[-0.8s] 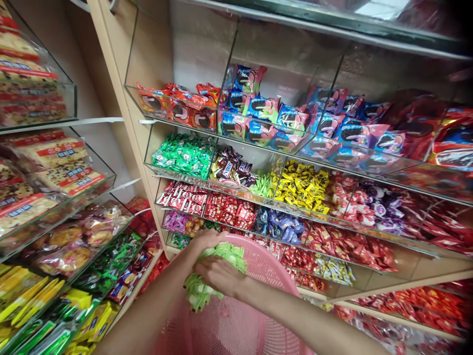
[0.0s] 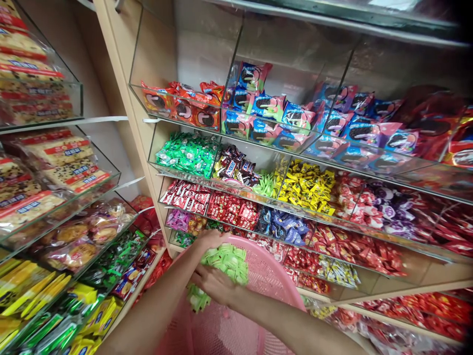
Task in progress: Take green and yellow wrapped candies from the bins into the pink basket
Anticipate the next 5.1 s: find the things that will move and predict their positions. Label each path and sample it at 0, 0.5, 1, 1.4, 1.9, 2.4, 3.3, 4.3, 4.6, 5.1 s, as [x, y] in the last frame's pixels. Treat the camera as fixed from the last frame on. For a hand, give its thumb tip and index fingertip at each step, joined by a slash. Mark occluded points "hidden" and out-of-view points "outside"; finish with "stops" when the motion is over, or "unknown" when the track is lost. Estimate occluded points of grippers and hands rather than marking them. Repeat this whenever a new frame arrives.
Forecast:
pink plastic basket: [235, 301] [236, 299] [237, 299] [235, 299] [235, 301] [236, 302] [234, 303] [235, 304] [233, 303] [230, 292]
handful of light green wrapped candies: [198, 289] [198, 288] [199, 287] [198, 288] [204, 276] [201, 279] [202, 284] [195, 293] [197, 287] [186, 288]
right hand: [198, 282]/[194, 280] [198, 284]/[199, 281] [199, 281]/[199, 282] [196, 284]/[196, 282] [205, 271]/[206, 271] [198, 276]/[202, 273] [202, 310]/[204, 286] [190, 309]/[195, 292] [199, 294]/[202, 281] [181, 303]/[186, 290]

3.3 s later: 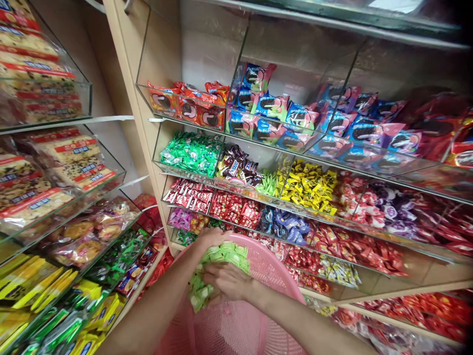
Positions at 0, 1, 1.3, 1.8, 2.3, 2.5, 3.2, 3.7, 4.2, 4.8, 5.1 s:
pink plastic basket: [236, 300] [238, 301] [236, 300] [233, 289] [232, 267] [244, 268] [284, 263] [282, 261] [280, 260] [283, 264] [282, 265]
handful of light green wrapped candies: [205, 281] [198, 290] [200, 284] [190, 285] hidden hidden hidden hidden hidden hidden hidden
handful of yellow wrapped candies: hidden hidden hidden hidden hidden hidden [322, 188] [322, 190] [317, 176] [314, 181] [313, 182]
right hand: [206, 307]/[207, 283] [193, 305]/[198, 289] [202, 291]/[205, 278] [185, 299]/[189, 287] [244, 240]/[240, 238] [263, 237]/[257, 237] [327, 193]/[314, 189] [319, 197]/[315, 191] [313, 176]/[315, 175] [310, 184]/[311, 180] [310, 185]/[311, 180]

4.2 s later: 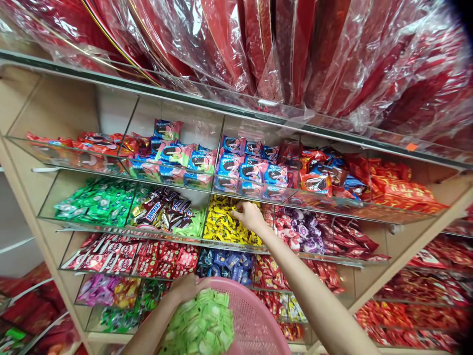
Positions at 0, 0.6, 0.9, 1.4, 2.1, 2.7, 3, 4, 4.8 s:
pink plastic basket: [219, 322] [221, 328] [221, 329] [221, 332] [222, 344] [220, 351] [220, 351] outside outside
handful of yellow wrapped candies: [238, 212] [235, 217] [234, 218] [237, 218] [235, 226] [239, 223] [242, 221] [233, 339] [232, 348]
right hand: [233, 213]/[237, 211] [232, 221]/[234, 216] [232, 222]/[233, 217] [234, 221]/[234, 216] [233, 230]/[232, 222] [232, 226]/[235, 220] [235, 224]/[239, 219] [238, 354]/[229, 325] [238, 347]/[233, 329]

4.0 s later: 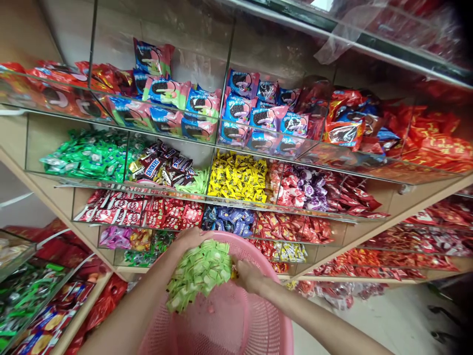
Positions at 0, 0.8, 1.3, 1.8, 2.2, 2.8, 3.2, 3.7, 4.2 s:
pink plastic basket: [217, 299] [215, 298] [217, 289] [218, 280] [220, 276] [220, 274] stops
handful of yellow wrapped candies: hidden hidden hidden [240, 177] [230, 174] [237, 180] stops
right hand: [238, 282]/[231, 264] [239, 278]/[235, 266] [237, 247]/[238, 242] [238, 180]/[235, 171] [224, 176]/[226, 168] [235, 184]/[233, 178] [233, 184]/[229, 181] [232, 186]/[231, 180] [230, 184]/[232, 178]

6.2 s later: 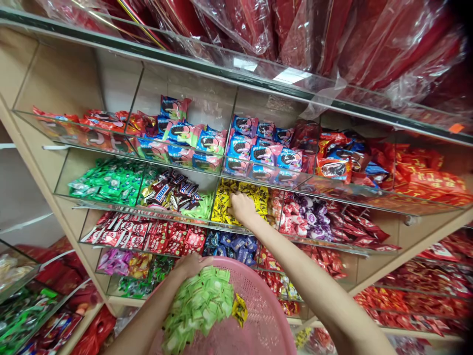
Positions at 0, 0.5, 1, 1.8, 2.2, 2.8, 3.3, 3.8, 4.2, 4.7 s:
pink plastic basket: [222, 313] [222, 321] [218, 332] [217, 334] [218, 335] [219, 326] [219, 315] stops
handful of yellow wrapped candies: [233, 206] [240, 198] [237, 242] [232, 316] [236, 317] [239, 322] stops
right hand: [229, 208]/[232, 201] [238, 205]/[242, 205] unknown

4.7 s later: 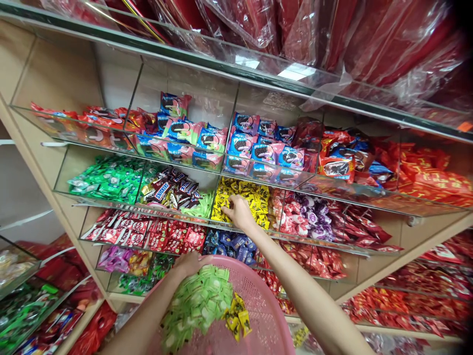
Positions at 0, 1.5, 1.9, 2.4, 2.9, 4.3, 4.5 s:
pink plastic basket: [219, 312] [219, 315] [218, 334] [217, 334] [216, 336] [215, 326] [213, 320]
handful of yellow wrapped candies: [229, 206] [226, 193] [247, 218] [240, 307] [240, 305] [237, 308] [237, 308]
right hand: [222, 206]/[227, 205] [225, 197]/[227, 193] [237, 222]/[238, 216] [243, 325]/[242, 314] [243, 328]/[240, 312] [244, 307]/[243, 287] [247, 257]/[248, 250]

